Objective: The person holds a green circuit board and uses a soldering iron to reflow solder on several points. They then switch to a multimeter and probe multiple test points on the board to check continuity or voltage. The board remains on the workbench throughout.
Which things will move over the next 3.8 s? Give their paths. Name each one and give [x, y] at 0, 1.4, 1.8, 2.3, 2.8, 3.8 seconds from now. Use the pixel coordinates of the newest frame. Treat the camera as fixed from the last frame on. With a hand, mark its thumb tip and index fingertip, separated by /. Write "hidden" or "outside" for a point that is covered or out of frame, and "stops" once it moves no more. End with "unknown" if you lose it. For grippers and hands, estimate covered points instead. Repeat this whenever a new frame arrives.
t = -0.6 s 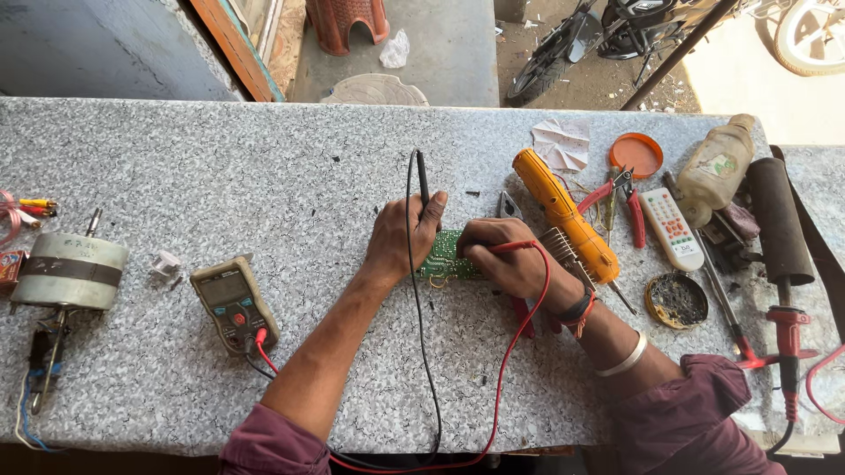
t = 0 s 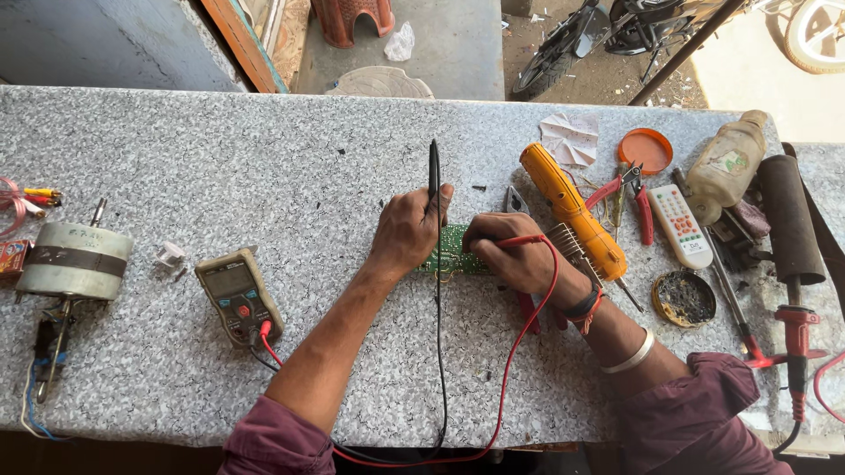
left hand: [449, 186]/[441, 220] [445, 189]/[447, 219] [431, 181]/[439, 215] [441, 181]/[446, 210] [446, 183]/[448, 213] [450, 188]/[450, 215]

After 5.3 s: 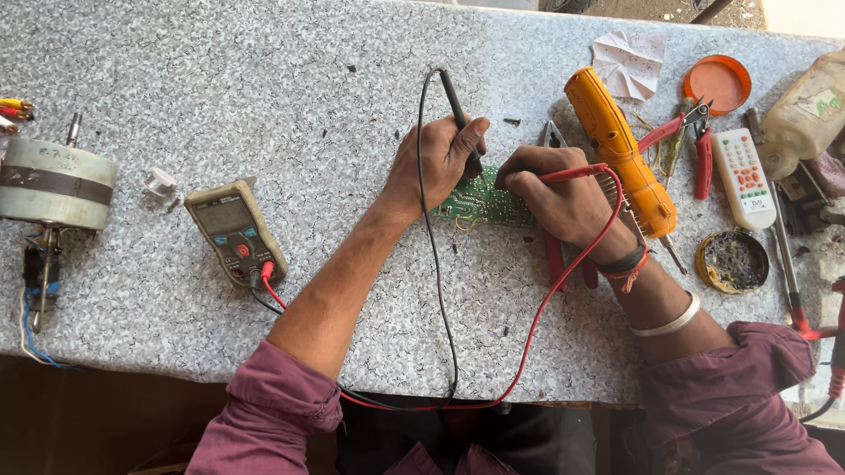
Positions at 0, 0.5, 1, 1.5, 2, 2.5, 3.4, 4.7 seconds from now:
left hand: [486, 122]/[476, 154] [479, 116]/[473, 152] [480, 116]/[474, 152] [480, 114]/[472, 150] [479, 114]/[472, 151] [478, 113]/[474, 148] [479, 113]/[473, 145] [495, 128]/[495, 125]
right hand: [518, 178]/[505, 181] [515, 177]/[503, 179] [516, 178]/[502, 180] [515, 176]/[502, 177] [517, 179]/[503, 178] [513, 177]/[501, 174] [504, 177]/[497, 172] [507, 155]/[514, 141]

